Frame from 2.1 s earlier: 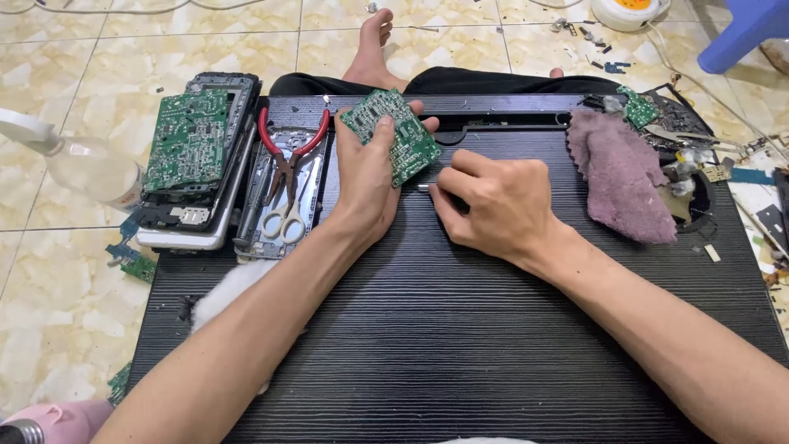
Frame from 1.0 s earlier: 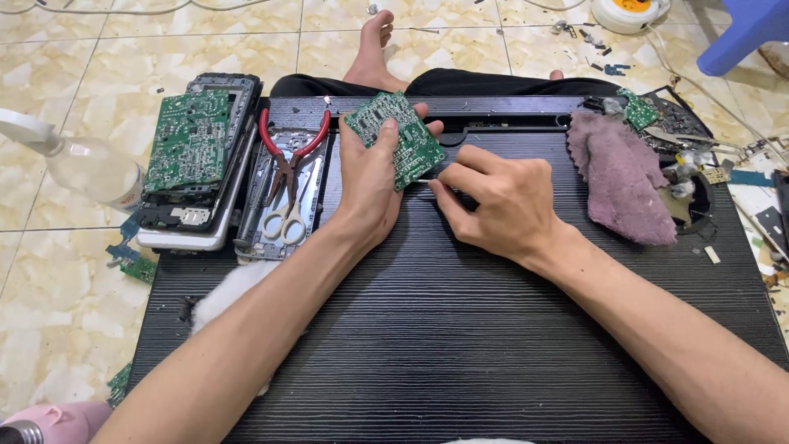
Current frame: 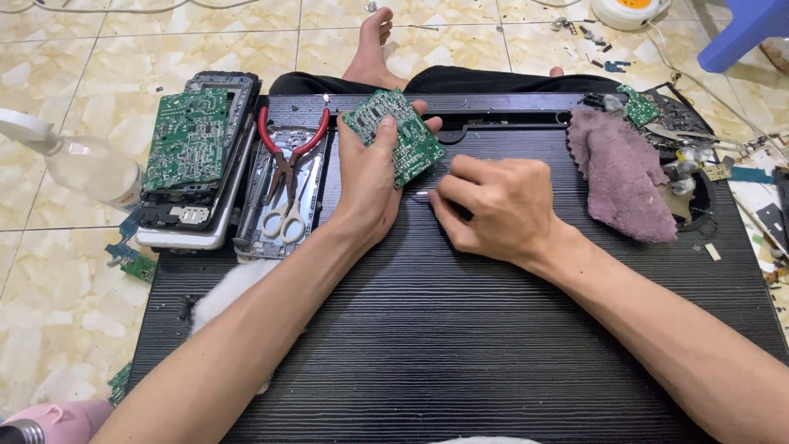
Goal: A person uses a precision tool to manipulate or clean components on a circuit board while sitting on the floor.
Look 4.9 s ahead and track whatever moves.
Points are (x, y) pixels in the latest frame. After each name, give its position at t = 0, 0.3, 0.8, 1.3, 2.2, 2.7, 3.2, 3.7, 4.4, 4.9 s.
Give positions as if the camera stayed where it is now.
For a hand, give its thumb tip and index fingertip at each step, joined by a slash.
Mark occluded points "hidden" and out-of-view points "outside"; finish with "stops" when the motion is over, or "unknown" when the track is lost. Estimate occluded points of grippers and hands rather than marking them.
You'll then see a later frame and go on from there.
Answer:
curved metal tweezers: (425, 194) (427, 179) (426, 176) (428, 173) (429, 178) (431, 179) (435, 172) (435, 171) (438, 160) (437, 161)
right hand: (437, 186)/(454, 202) (438, 174)/(450, 187) (436, 171)/(446, 181) (439, 170)/(447, 180) (440, 172)/(451, 185) (437, 171)/(452, 184) (444, 169)/(458, 181) (443, 165)/(455, 176) (447, 157)/(456, 166) (449, 157)/(458, 171)

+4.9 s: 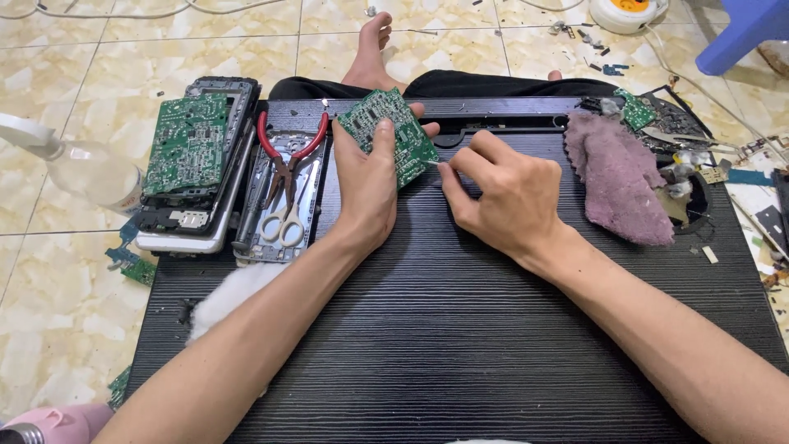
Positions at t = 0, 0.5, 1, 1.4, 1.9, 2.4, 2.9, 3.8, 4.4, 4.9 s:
green circuit board: (387, 137) (392, 138) (394, 128) (391, 120) (389, 134) stops
curved metal tweezers: (436, 164) (456, 144) (461, 136) (467, 133) (458, 143) (449, 150) stops
left hand: (385, 123)/(376, 101) (387, 122)/(381, 107) (411, 120)/(392, 98) (409, 126)/(387, 100) (398, 125)/(379, 104) (395, 127)/(374, 108) stops
right hand: (448, 160)/(457, 174) (467, 141)/(473, 156) (469, 141)/(466, 133) (473, 138)/(472, 131) (467, 142)/(462, 142) (462, 150)/(458, 157) (459, 151)/(457, 159) (454, 154)/(453, 160) (454, 156)/(454, 162) (460, 152)/(457, 158)

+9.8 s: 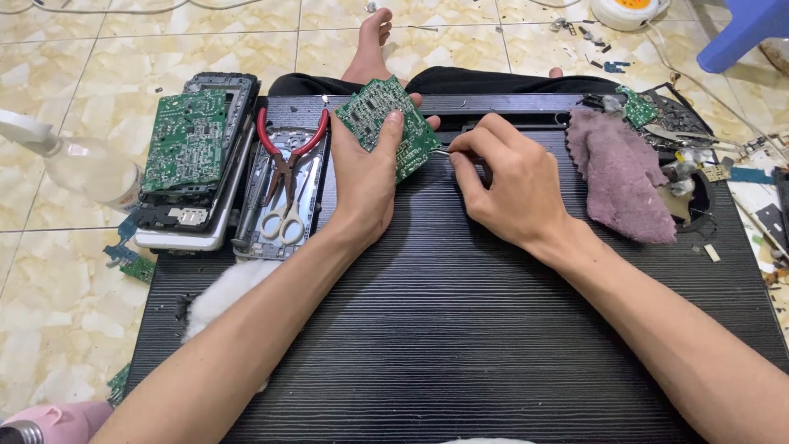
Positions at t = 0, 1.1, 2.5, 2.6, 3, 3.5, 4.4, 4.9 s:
green circuit board: (388, 127) (387, 128) (387, 129) (387, 129) (388, 129) (391, 130) (406, 133) (398, 134)
curved metal tweezers: (446, 153) (447, 148) (449, 148) (449, 149) (448, 147) (452, 142) stops
left hand: (395, 115)/(377, 94) (394, 114)/(375, 93) (395, 113)/(375, 97) (395, 113)/(374, 97) (395, 114)/(375, 95) (401, 120)/(381, 95) (433, 146)/(396, 109) (423, 145)/(392, 105)
right hand: (457, 151)/(452, 152) (455, 144)/(448, 146) (458, 145)/(449, 145) (458, 146)/(449, 146) (458, 144)/(449, 145) (464, 139)/(453, 139) (466, 135)/(456, 136) (459, 135)/(449, 138)

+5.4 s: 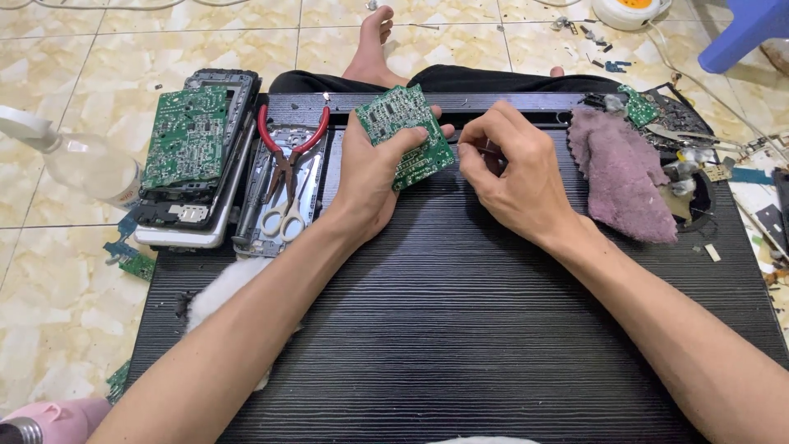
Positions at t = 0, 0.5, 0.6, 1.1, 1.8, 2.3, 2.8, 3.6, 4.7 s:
green circuit board: (404, 136) (408, 140) (410, 140) (416, 140) (419, 140) (424, 145) stops
curved metal tweezers: (481, 147) (455, 148) (453, 149) (452, 149) (452, 147) stops
left hand: (423, 135)/(398, 103) (419, 139)/(402, 105) (426, 139)/(408, 105) (437, 140)/(426, 104) (428, 137)/(428, 107) (428, 141)/(422, 104) (430, 141)/(401, 97) (429, 142)/(418, 103) (427, 143)/(419, 104)

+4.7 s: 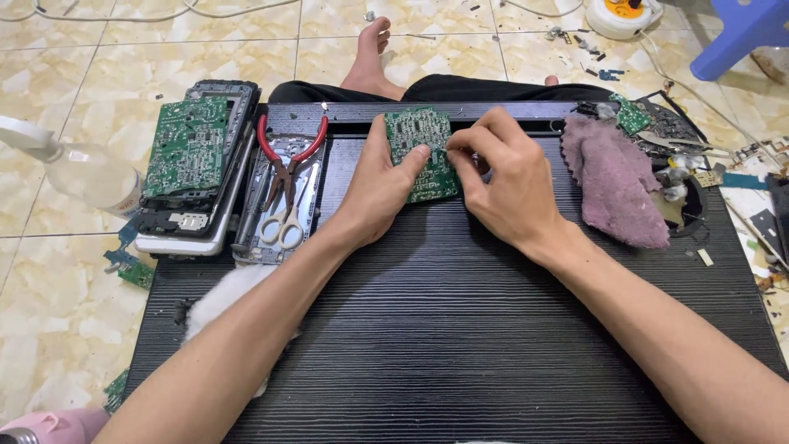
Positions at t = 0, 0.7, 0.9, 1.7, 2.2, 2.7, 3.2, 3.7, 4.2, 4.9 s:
green circuit board: (422, 154) (426, 156) (427, 157) (428, 160) (428, 158) (430, 160) (428, 160) (429, 167) stops
curved metal tweezers: (448, 149) (451, 148) (450, 148) (444, 154) (449, 149) (448, 149) (450, 148) (451, 152) (453, 154) (473, 134)
left hand: (424, 151)/(417, 112) (430, 155)/(425, 118) (430, 154)/(429, 122) (433, 158)/(431, 127) (433, 158)/(431, 126) (431, 156)/(430, 128) (430, 157)/(430, 129) (422, 147)/(427, 135) (427, 150)/(434, 132) (452, 157)/(441, 122)
right hand: (454, 149)/(448, 152) (454, 146)/(452, 147) (455, 146)/(450, 147) (448, 149)/(445, 152) (451, 144)/(450, 148) (454, 145)/(451, 149) (456, 144)/(453, 146) (458, 145)/(450, 152) (456, 149)/(453, 150) (471, 129)/(467, 123)

